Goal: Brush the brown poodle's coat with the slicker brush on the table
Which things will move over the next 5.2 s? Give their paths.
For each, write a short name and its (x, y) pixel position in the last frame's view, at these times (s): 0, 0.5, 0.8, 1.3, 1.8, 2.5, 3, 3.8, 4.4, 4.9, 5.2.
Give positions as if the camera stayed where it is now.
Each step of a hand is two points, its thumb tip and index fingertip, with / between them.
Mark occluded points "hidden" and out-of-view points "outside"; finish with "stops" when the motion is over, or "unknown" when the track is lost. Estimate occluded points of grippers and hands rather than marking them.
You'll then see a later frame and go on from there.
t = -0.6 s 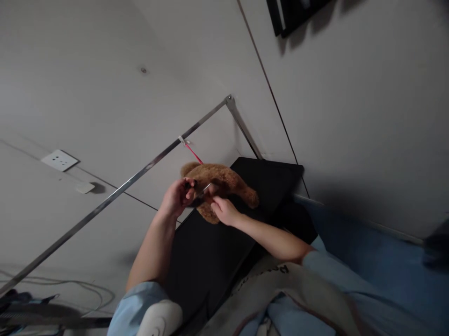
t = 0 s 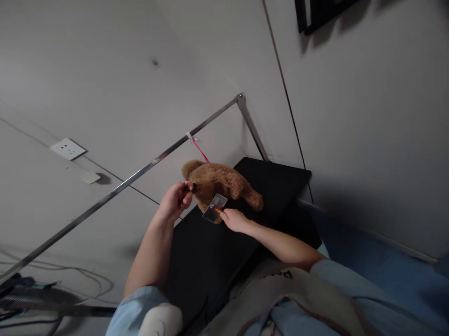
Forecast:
slicker brush with orange handle: (216, 209) (211, 203) (217, 213) (219, 194) (215, 212) (207, 220) (216, 190) (233, 214) (222, 211) (244, 229) (209, 213)
brown poodle: (217, 184) (217, 180) (217, 183) (216, 181) (215, 186) (213, 187) (232, 179) (223, 183) (207, 195) (207, 193) (209, 203)
left hand: (185, 181)/(189, 188) (185, 173)/(190, 180) (183, 174)/(190, 180) (184, 180)/(190, 184) (183, 191)/(187, 198) (183, 186)/(188, 193) (206, 156)/(211, 163) (204, 209)/(207, 217) (220, 229)/(221, 230) (223, 220)/(227, 224) (222, 250)/(222, 259)
right hand: (218, 208)/(221, 214) (217, 211)/(219, 216) (218, 215)/(219, 223) (226, 204)/(229, 208) (218, 211)/(219, 219) (210, 223)/(210, 228) (211, 207)/(210, 209) (237, 220)/(240, 227) (231, 217)/(231, 223) (247, 246)/(244, 236) (206, 214)/(209, 214)

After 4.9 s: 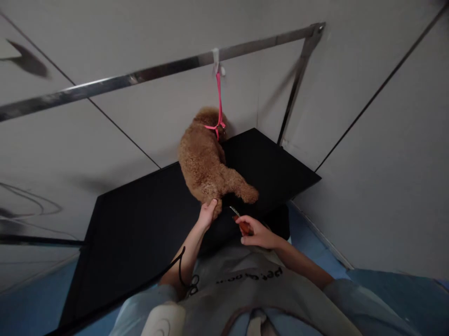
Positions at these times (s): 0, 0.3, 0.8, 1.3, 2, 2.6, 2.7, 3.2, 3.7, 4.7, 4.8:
slicker brush with orange handle: (241, 221) (205, 190) (187, 193) (201, 163) (194, 176) (199, 202) (217, 160) (205, 166) (205, 165) (196, 164) (198, 140)
brown poodle: (206, 161) (205, 174) (197, 178) (199, 182) (202, 172) (200, 180) (198, 179) (202, 179) (206, 183) (216, 200) (217, 198)
left hand: (217, 200)/(219, 203) (207, 233)/(203, 239) (194, 252)/(189, 266) (195, 240)/(188, 254) (204, 238)/(199, 248) (176, 216)/(180, 217) (167, 174)/(175, 171) (189, 164)/(191, 167) (193, 174)/(188, 176) (208, 198)/(196, 193) (209, 199)/(198, 193)
right hand: (240, 243)/(238, 229) (202, 191)/(205, 191) (190, 191)/(193, 192) (197, 161)/(199, 162) (189, 191)/(191, 192) (202, 186)/(206, 187) (213, 166)/(216, 168) (211, 160)/(214, 162) (208, 153)/(210, 155) (191, 156)/(194, 156) (193, 152)/(195, 151)

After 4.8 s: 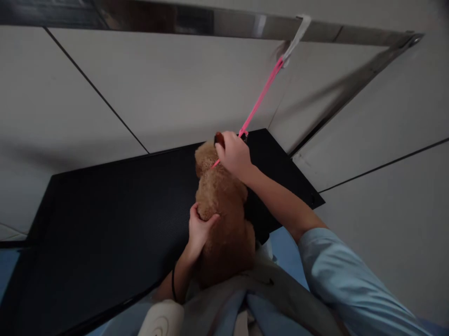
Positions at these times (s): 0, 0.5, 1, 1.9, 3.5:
slicker brush with orange handle: (219, 142) (224, 153) (222, 194) (238, 193) (237, 169)
brown poodle: (223, 213) (227, 204) (228, 200) (232, 205) (233, 205)
left hand: (215, 214)/(200, 202) (230, 233)/(233, 217) (231, 234)/(237, 218) (233, 242)/(243, 225) (257, 248)/(261, 236)
right hand: (209, 157)/(210, 156) (218, 164)/(221, 162) (218, 173)/(220, 173) (238, 180)/(239, 180) (230, 187)/(231, 183)

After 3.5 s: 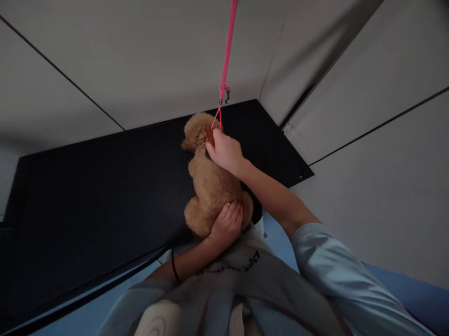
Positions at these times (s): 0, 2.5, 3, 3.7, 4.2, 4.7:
slicker brush with orange handle: (210, 137) (225, 213) (234, 178) (211, 205) (233, 160) (230, 173)
right hand: (202, 158)/(205, 154) (228, 183)/(229, 179) (229, 181)/(228, 177) (214, 185)/(220, 182) (222, 170)/(226, 168) unknown

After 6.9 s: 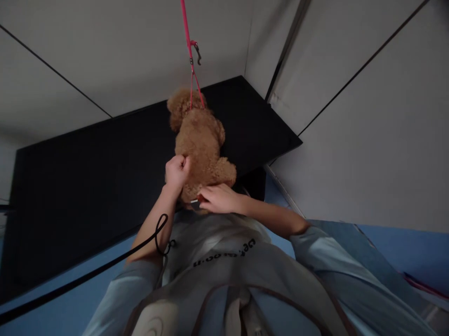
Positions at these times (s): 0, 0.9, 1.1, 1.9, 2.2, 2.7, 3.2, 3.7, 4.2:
slicker brush with orange handle: (199, 200) (197, 161) (190, 191) (205, 155) (203, 167) (217, 128) (176, 187) (157, 171) (153, 166)
brown poodle: (200, 147) (196, 145) (198, 145) (198, 142) (198, 147) (173, 140) (175, 140) (175, 135) (176, 132)
left hand: (187, 158)/(182, 168) (187, 152)/(181, 162) (194, 149)/(186, 158) (194, 147)/(187, 158) (182, 149)/(177, 160) (120, 155)/(123, 164) (128, 164)/(134, 163) (148, 140)/(141, 146) (147, 133)/(139, 142)
right hand: (203, 192)/(203, 187) (192, 179)/(194, 175) (193, 189)/(195, 184) (198, 171)/(202, 168) (205, 165)/(210, 162) (222, 130)/(223, 131) (176, 197)/(170, 197) (170, 191)/(159, 180) (162, 184)/(150, 172)

